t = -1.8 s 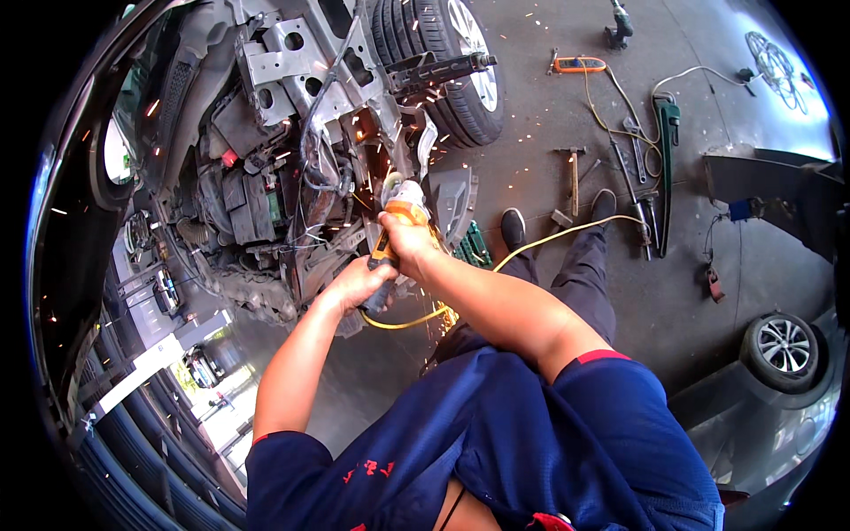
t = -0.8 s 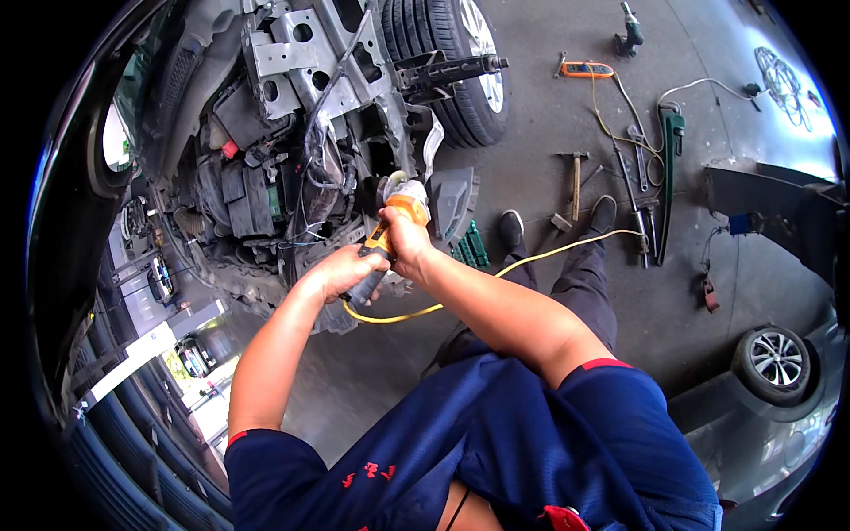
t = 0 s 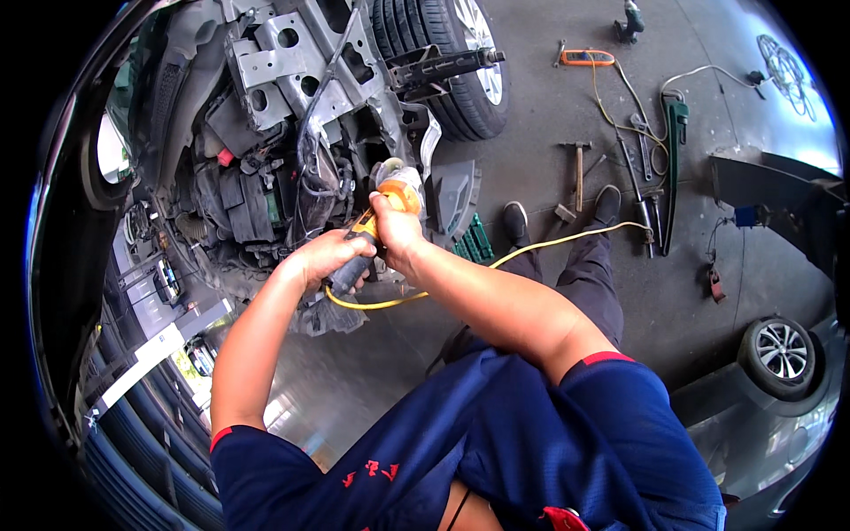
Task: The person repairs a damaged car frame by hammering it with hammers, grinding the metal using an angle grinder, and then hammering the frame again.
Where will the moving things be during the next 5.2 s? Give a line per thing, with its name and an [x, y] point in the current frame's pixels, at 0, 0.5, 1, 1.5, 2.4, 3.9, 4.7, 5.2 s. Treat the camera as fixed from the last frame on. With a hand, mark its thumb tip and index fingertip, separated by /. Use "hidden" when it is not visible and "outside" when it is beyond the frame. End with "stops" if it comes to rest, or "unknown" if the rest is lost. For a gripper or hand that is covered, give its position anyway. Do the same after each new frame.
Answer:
orange angle grinder: [382, 212] [379, 213] [379, 212] [383, 209] [456, 243] [674, 165] [616, 149] [450, 141]
bent sheet-metal strip: [430, 141] [430, 141] [430, 141] [430, 141] [430, 141] [438, 138] [456, 133] hidden
left hand: [372, 251]/[371, 257] [374, 245]/[370, 258] [375, 243]/[374, 257] [376, 242]/[374, 256] [465, 306]/[433, 284] [450, 163]/[442, 174] [473, 144]/[476, 161] [453, 175]/[473, 179]
right hand: [377, 192]/[375, 211] [377, 193]/[382, 209] [377, 191]/[379, 205] [378, 190]/[374, 204] [443, 241]/[440, 239] [670, 142]/[663, 149] [612, 133]/[606, 141] [439, 136]/[448, 149]

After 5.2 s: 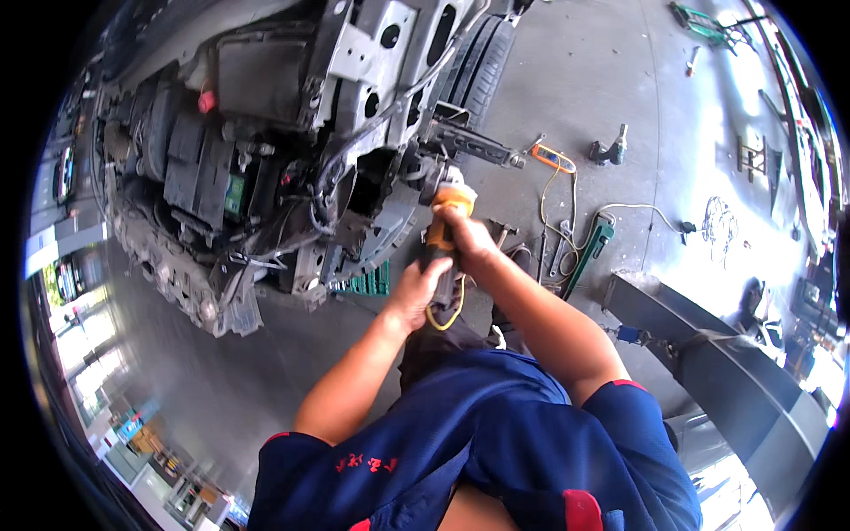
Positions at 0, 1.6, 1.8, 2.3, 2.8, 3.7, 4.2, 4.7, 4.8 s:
orange angle grinder: [446, 222] [413, 211] [415, 210] [419, 202] [415, 200] [405, 199] stops
left hand: [443, 260]/[455, 267] [404, 253]/[393, 256] [418, 253]/[399, 253] [411, 243]/[400, 245] [400, 237]/[391, 247] [390, 229]/[382, 243] [401, 227]/[396, 252] stops
right hand: [438, 211]/[433, 219] [400, 207]/[407, 226] [404, 205]/[405, 222] [407, 195]/[408, 214] [407, 193]/[406, 209] [398, 189]/[407, 213] stops

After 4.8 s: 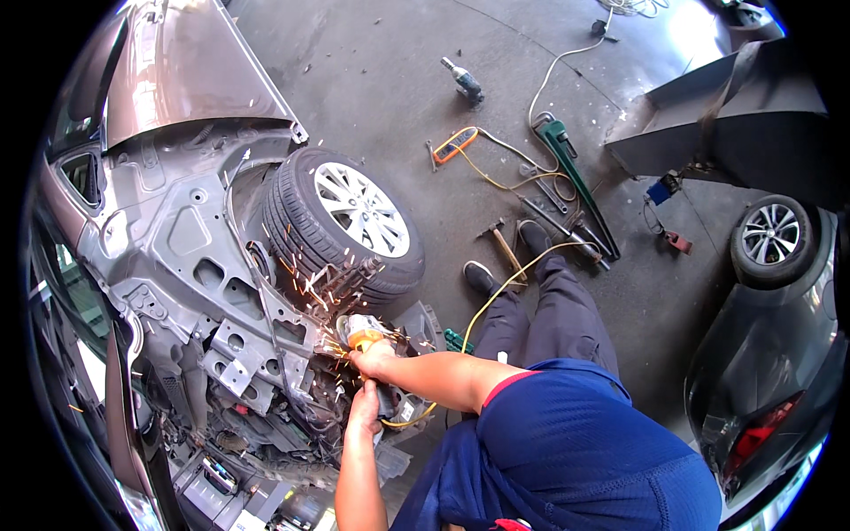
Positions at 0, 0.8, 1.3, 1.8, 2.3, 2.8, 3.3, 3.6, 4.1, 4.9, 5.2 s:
orange angle grinder: [365, 349] [367, 351] [366, 350] [366, 352] [365, 351] [366, 351] [404, 354] [440, 302] [727, 318] [616, 205] [612, 200]
left hand: [371, 376]/[388, 385] [367, 376]/[387, 386] [371, 379]/[388, 388] [369, 378]/[386, 390] [367, 379]/[384, 391] [368, 378]/[385, 390] [426, 389]/[416, 390] [478, 371]/[445, 319] [469, 358]/[463, 343] [467, 437]/[472, 439] [482, 438]/[486, 441]
right hand: [351, 355]/[384, 348] [349, 355]/[382, 349] [352, 356]/[384, 351] [351, 356]/[383, 353] [350, 354]/[381, 355] [351, 352]/[379, 354] [397, 357]/[401, 360] [458, 267]/[451, 277] [717, 320]/[724, 299] [614, 216]/[622, 207] [609, 204]/[616, 198]

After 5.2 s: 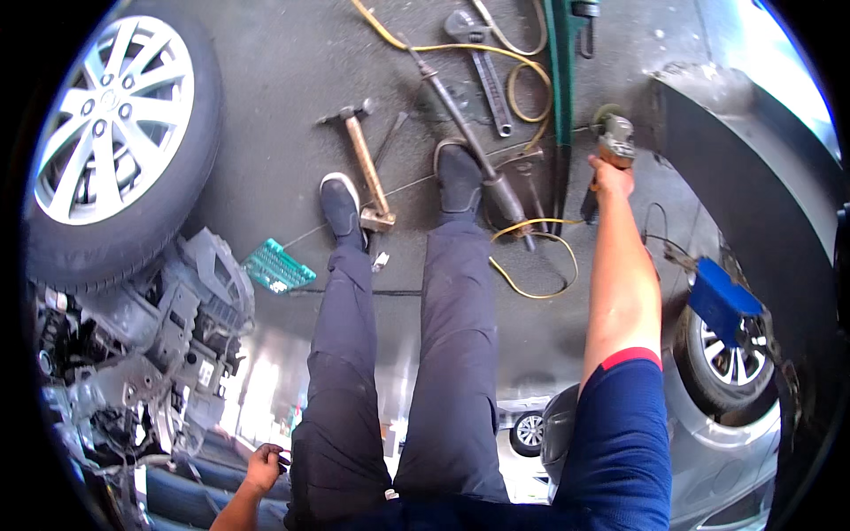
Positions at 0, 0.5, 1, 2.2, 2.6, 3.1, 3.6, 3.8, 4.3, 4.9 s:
orange angle grinder: [610, 162] [608, 163] [590, 178] stops
bent sheet-metal strip: [380, 262] [380, 262] [358, 267] hidden hidden hidden hidden hidden hidden hidden
left hand: [275, 451]/[282, 453] [288, 441]/[294, 443] [352, 430]/[357, 428] [312, 446]/[318, 440] [176, 477]/[167, 474] [86, 441]/[79, 423] [97, 457]/[91, 440] [99, 460]/[93, 441] [101, 461]/[94, 443] [97, 449]/[84, 442]
right hand: [596, 157]/[613, 156] [609, 175]/[627, 173] [375, 277]/[375, 268] [464, 321]/[473, 306] [437, 327]/[445, 315] [397, 363]/[407, 351] [427, 361]/[437, 355] [328, 360]/[328, 348] [125, 394]/[104, 373] [122, 377]/[102, 362]

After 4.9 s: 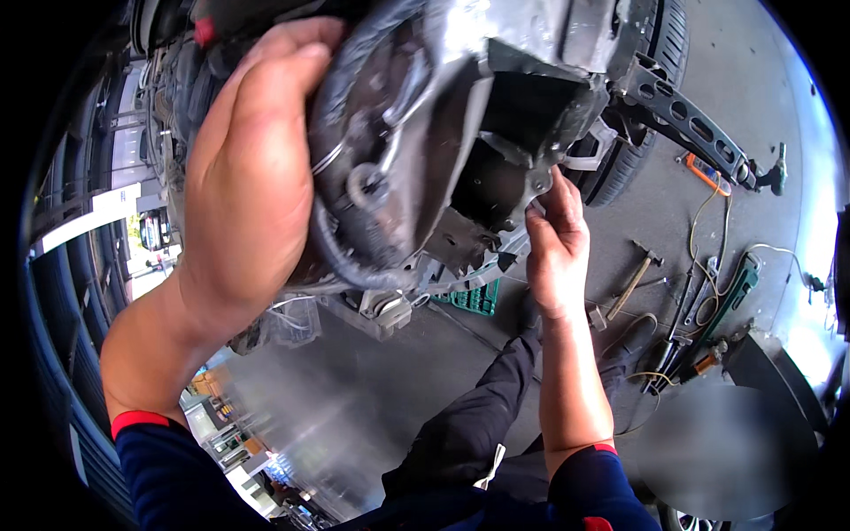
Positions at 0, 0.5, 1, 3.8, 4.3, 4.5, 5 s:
left hand: [333, 110]/[346, 39] [337, 51]/[364, 51] [395, 120]/[365, 77] unknown
right hand: [537, 211]/[548, 164] [557, 204]/[570, 163] [564, 202]/[577, 162] [611, 332]/[609, 330] [617, 320]/[616, 316] [634, 313]/[634, 310] [615, 288]/[620, 294]

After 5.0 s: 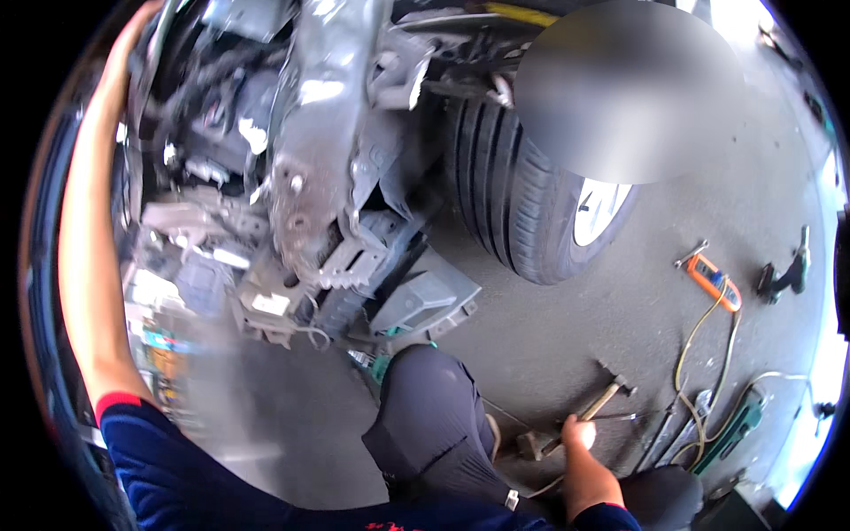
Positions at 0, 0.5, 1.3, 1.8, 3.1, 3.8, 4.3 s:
wooden-handled body hammer: [594, 408] [602, 397] [419, 233] [382, 197] [404, 213] outside [460, 298]
left hand: [150, 15]/[173, 7] outside/[202, 10] outside outside outside outside/[208, 5] outside/[208, 0]
right hand: [575, 418]/[580, 428] [592, 389]/[595, 391] [394, 266]/[393, 289] [368, 216]/[368, 249] [376, 222]/[373, 257] [497, 339]/[444, 315] [387, 213]/[388, 228]

